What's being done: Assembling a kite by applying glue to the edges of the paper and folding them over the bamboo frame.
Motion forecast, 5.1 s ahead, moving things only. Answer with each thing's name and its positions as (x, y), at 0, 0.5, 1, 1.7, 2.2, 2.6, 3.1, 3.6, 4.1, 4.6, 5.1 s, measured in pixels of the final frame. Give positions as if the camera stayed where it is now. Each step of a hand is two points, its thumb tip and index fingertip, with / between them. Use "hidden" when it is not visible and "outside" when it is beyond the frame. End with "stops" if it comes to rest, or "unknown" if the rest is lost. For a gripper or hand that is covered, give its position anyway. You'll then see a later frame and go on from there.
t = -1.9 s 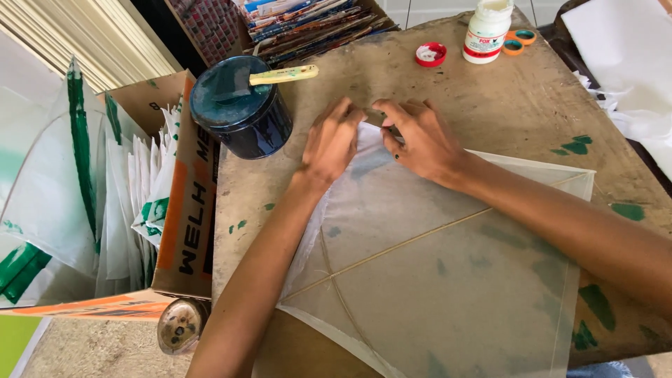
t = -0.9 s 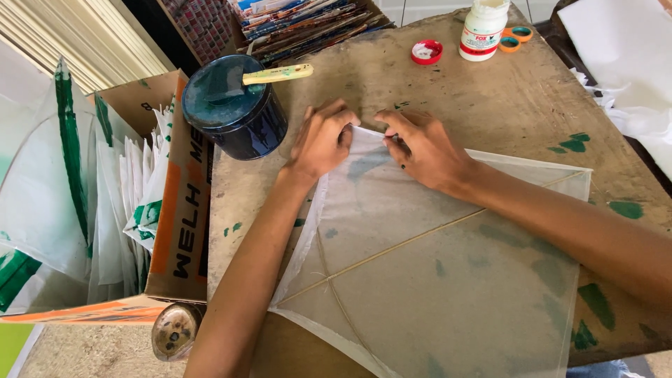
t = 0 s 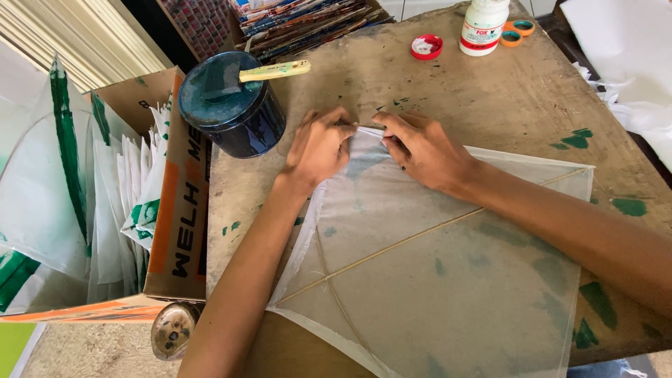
translucent white kite with bamboo frame: (425, 262) (425, 262) (424, 264) (430, 265) (432, 260) (435, 262) (439, 273) (440, 266) (430, 270) (412, 265) (424, 251)
left hand: (346, 133)/(355, 137) (337, 139)/(349, 117) (345, 141)/(353, 143) (383, 162)/(390, 159) (403, 161)/(401, 156) (431, 179)/(442, 163) (427, 205)/(433, 198) (431, 237)/(429, 237) (430, 208)/(429, 202) (404, 104)/(398, 107) (466, 80)/(460, 83)
right hand: (387, 138)/(372, 119) (388, 142)/(375, 128) (394, 144)/(368, 122) (453, 172)/(401, 126) (521, 181)/(471, 124) (558, 177)/(517, 120) (524, 188)/(499, 150) (540, 146)/(529, 109) (531, 153)/(516, 132) (526, 162)/(513, 147) (557, 128)/(547, 107)

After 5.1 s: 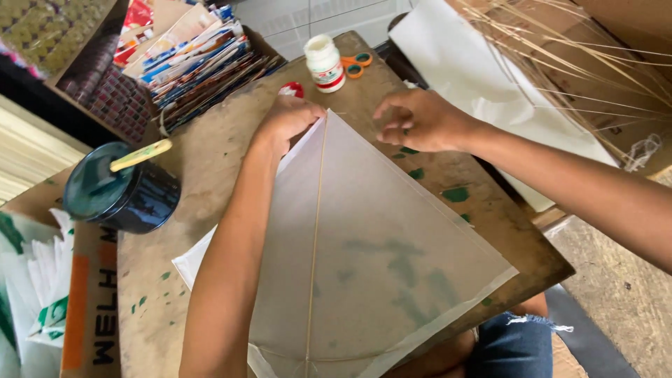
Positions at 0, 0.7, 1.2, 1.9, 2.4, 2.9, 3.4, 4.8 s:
translucent white kite with bamboo frame: (331, 268) (353, 248) (351, 247) (351, 245) (338, 233) (335, 231) (332, 229) (326, 236)
left hand: (321, 114)/(320, 116) (360, 98)/(358, 99) (359, 100)/(357, 106) (357, 98)/(360, 99) (341, 97)/(346, 91) (338, 96)/(344, 93) (341, 93)/(347, 89) (328, 85)/(300, 70)
right hand: (383, 140)/(375, 124) (362, 91)/(359, 75) (357, 93)/(356, 77) (358, 94)/(358, 78) (356, 99)/(356, 81) (354, 101)/(358, 83) (352, 102)/(358, 76) (364, 72)/(361, 45)

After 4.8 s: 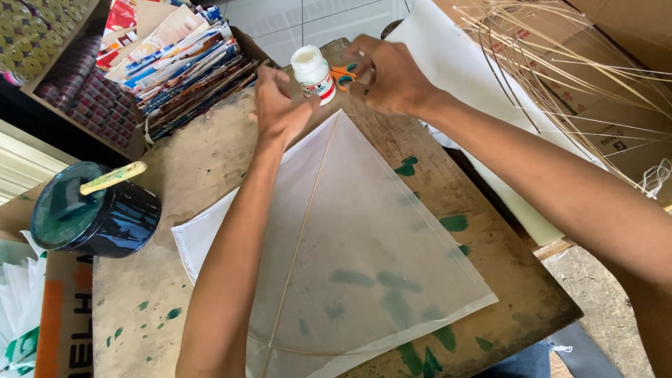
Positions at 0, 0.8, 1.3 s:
left hand: (314, 100)/(285, 84) (321, 95)/(307, 55) (315, 102)/(310, 63)
right hand: (352, 88)/(349, 59) (332, 97)/(327, 85) (328, 106)/(326, 100)

